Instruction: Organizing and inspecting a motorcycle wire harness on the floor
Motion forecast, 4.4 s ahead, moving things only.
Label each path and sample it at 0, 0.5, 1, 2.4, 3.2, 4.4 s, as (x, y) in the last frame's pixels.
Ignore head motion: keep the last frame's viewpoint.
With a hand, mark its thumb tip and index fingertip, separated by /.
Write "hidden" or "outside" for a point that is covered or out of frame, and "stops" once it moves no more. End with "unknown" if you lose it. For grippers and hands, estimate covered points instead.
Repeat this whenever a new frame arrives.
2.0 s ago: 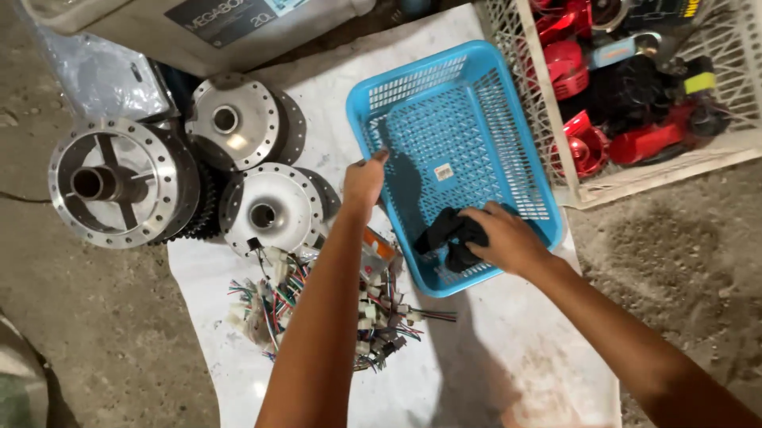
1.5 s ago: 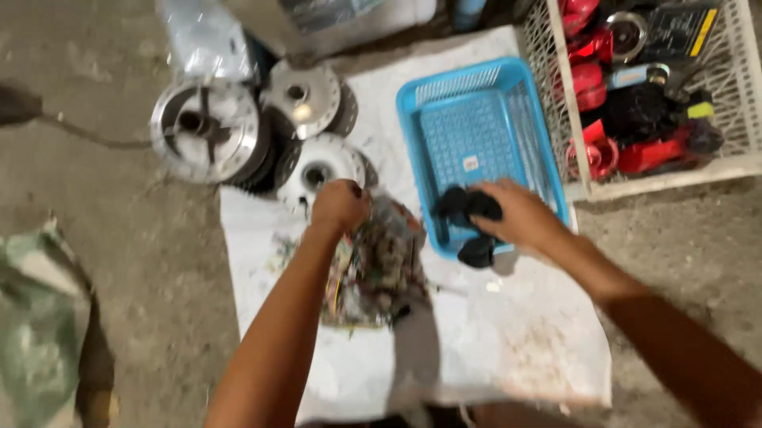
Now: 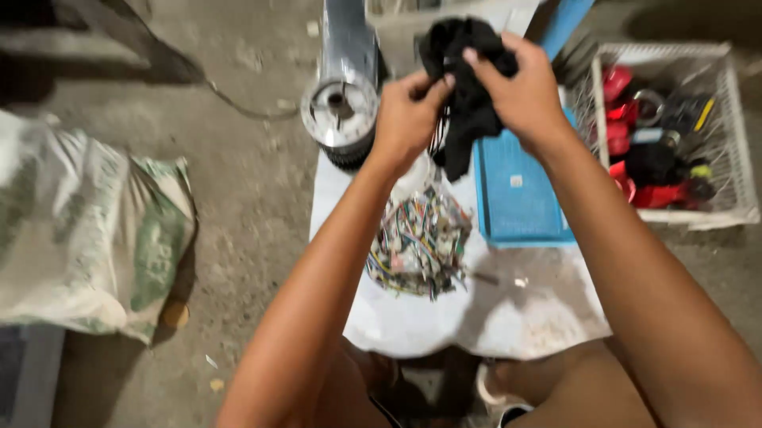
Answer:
black cloth: (467, 86) (505, 58) (466, 23) (502, 37) (499, 42) (456, 105)
connector with yellow, green and red wires: (443, 109) (475, 33) (424, 85) (425, 68) (475, 39) (440, 35)
left hand: (447, 85)/(453, 86) (473, 49)/(471, 36) (443, 76)/(445, 58) (446, 58)/(446, 33) (466, 67)/(458, 41) (448, 50)/(436, 26)
right hand: (472, 61)/(471, 54) (505, 6)/(508, 44) (444, 72)/(466, 45) (455, 21)/(482, 36) outside/(514, 34) (434, 93)/(469, 118)

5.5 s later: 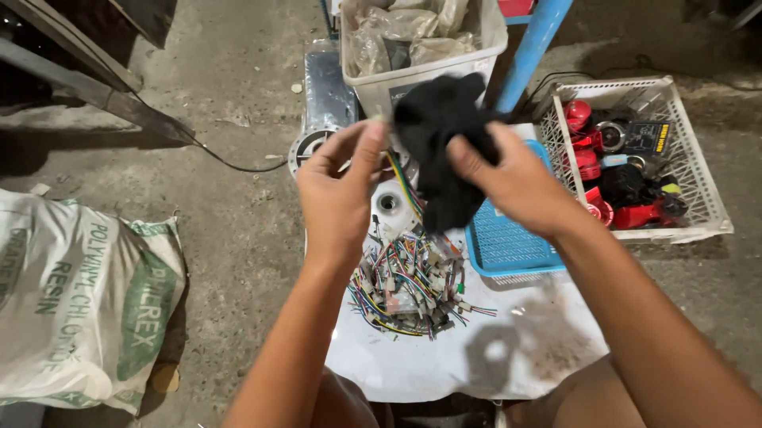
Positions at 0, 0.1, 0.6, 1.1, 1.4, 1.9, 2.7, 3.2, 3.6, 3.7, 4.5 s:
black cloth: (443, 145) (430, 177) (460, 152) (430, 151) (423, 142) (418, 163) (421, 164) (418, 165) (418, 165) (417, 165) (430, 171)
connector with yellow, green and red wires: (399, 174) (390, 134) (389, 174) (396, 187) (391, 197) (434, 199) (437, 206) (429, 214) (429, 214) (429, 214) (352, 159)
left hand: (379, 131)/(375, 126) (391, 137)/(387, 131) (365, 134)/(368, 123) (360, 132)/(381, 142) (357, 138)/(375, 158) (391, 172)/(401, 179) (404, 170)/(409, 175) (400, 174)/(405, 173) (398, 175)/(403, 171) (397, 176)/(402, 170) (329, 143)/(347, 156)
right hand: (457, 147)/(455, 142) (414, 187)/(420, 169) (449, 133)/(468, 136) (500, 98)/(409, 121) (438, 183)/(425, 139) (402, 213)/(411, 151) (404, 218)/(409, 156) (425, 211)/(413, 154) (402, 224)/(411, 153) (407, 221)/(411, 153) (424, 209)/(425, 162)

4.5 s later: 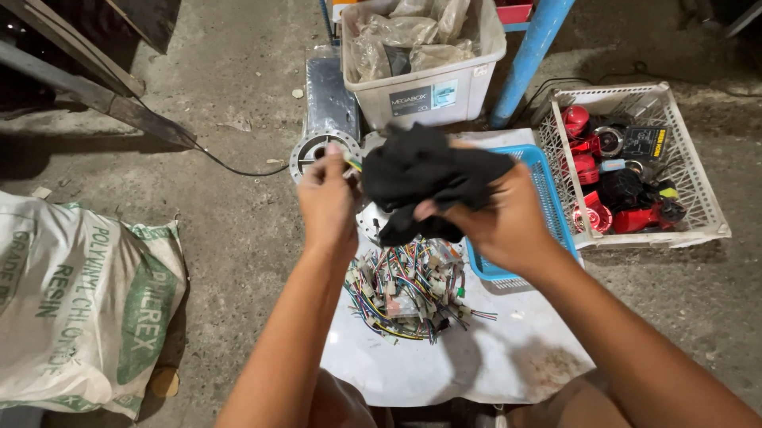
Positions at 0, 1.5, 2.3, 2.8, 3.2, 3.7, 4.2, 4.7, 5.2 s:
black cloth: (429, 176) (447, 174) (429, 184) (420, 200) (462, 146) (436, 176) (447, 186) (445, 172) (447, 180)
connector with yellow, green and red wires: (351, 163) (402, 156) (397, 175) (353, 168) (401, 181) (405, 180) (359, 158) (406, 172) (402, 172)
left hand: (329, 147)/(346, 160) (402, 157)/(397, 152) (390, 153)/(387, 150) (319, 136)/(318, 139) (389, 155)/(385, 152) (397, 159)/(390, 153) (316, 135)/(320, 136) (403, 148)/(394, 151) (395, 147)/(389, 148)
right hand: (422, 213)/(424, 167) (431, 203)/(435, 182) (410, 211)/(419, 190) (411, 232)/(425, 219) (450, 152)/(461, 133) (423, 196)/(431, 180) (446, 218)/(451, 197) (432, 199)/(440, 179) (434, 168)/(439, 178)

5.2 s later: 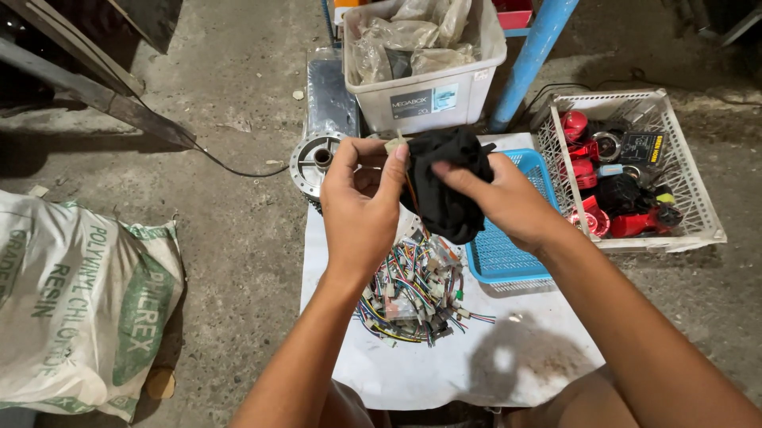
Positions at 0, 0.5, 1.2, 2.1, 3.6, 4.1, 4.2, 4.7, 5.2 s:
black cloth: (449, 181) (451, 178) (456, 180) (451, 183) (430, 211) (453, 170) (459, 165) (457, 161) (516, 162)
connector with yellow, green and red wires: (405, 172) (413, 178) (408, 168) (420, 195) (330, 152) (420, 170) (421, 169) (417, 164) (460, 167)
left hand: (398, 148)/(392, 149) (409, 154)/(401, 154) (407, 150)/(399, 147) (419, 168)/(407, 167) (291, 128)/(300, 121) (420, 165)/(437, 147) (429, 175)/(431, 147) (412, 170)/(421, 166) (459, 171)/(459, 166)
right hand: (436, 168)/(441, 179) (431, 194)/(438, 183) (425, 186)/(439, 181) (437, 216)/(441, 194) (431, 229)/(425, 213) (434, 177)/(443, 163) (447, 167)/(449, 161) (436, 166)/(445, 165) (522, 171)/(522, 146)

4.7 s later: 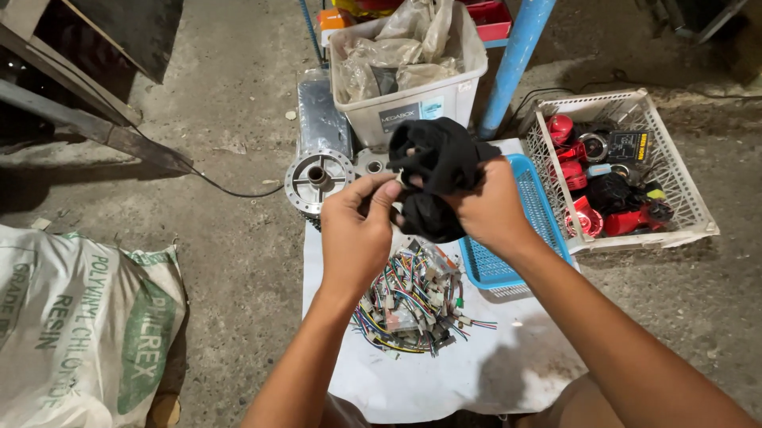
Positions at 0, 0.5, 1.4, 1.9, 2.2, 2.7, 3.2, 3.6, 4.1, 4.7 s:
black cloth: (436, 174) (496, 170) (526, 272) (475, 278) (438, 280) (407, 283) (415, 254) (421, 229) (451, 202) (435, 204)
connector with yellow, green and red wires: (396, 178) (438, 179) (506, 233) (490, 251) stops
connector with red, white, blue and green wires: hidden hidden hidden hidden hidden hidden (420, 199) (434, 171) (432, 196) (405, 176)
left hand: (393, 184)/(402, 180) (439, 182)/(440, 178) (508, 242)/(493, 237) (402, 292)/(396, 279) (399, 306)/(397, 294) (407, 279)/(402, 276) (395, 230)/(391, 227) (410, 216)/(403, 205) (422, 213)/(418, 202) (393, 209)/(387, 195)
right hand: (416, 179)/(424, 178) (502, 178)/(500, 155) (529, 253)/(530, 272) (461, 264)/(466, 281) (426, 289)/(447, 291) (414, 288)/(429, 295) (406, 211)/(412, 218) (417, 207)/(424, 210) (447, 177)/(455, 160) (463, 149)/(439, 170)

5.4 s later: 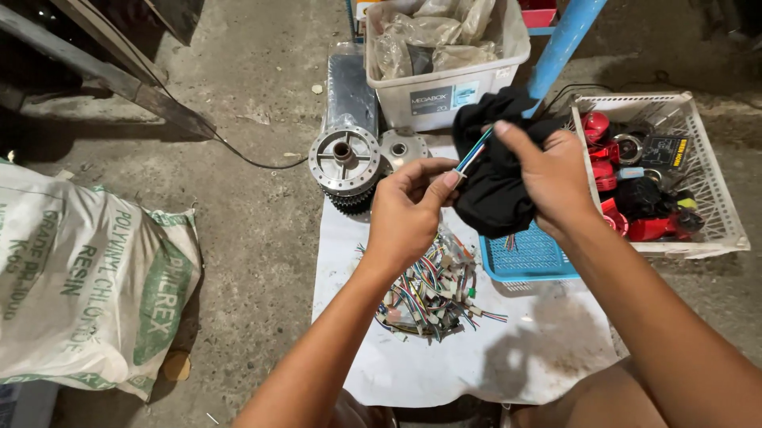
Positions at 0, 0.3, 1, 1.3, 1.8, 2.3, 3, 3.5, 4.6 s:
black cloth: (498, 166) (503, 171) (472, 216) (467, 204) (470, 191) (470, 203) (463, 205) (464, 202) (476, 202)
connector with red, white, blue and green wires: (472, 155) (454, 140) (415, 131) (400, 141) (386, 166) (394, 161) (385, 159) (395, 165) (425, 139)
left hand: (455, 176)/(457, 164) (437, 171)/(437, 158) (434, 166)/(429, 150) (429, 176)/(423, 161) (422, 163)/(424, 178) (417, 154)/(418, 168) (412, 164)/(417, 172) (421, 164)/(424, 165) (426, 169)/(424, 156)
right hand: (503, 126)/(504, 128) (532, 117)/(493, 138) (451, 167)/(444, 172) (449, 184)/(449, 173) (445, 185)/(452, 183) (456, 180)/(458, 162) (441, 194)/(447, 174) (472, 159)/(466, 157) (469, 167)/(466, 147)

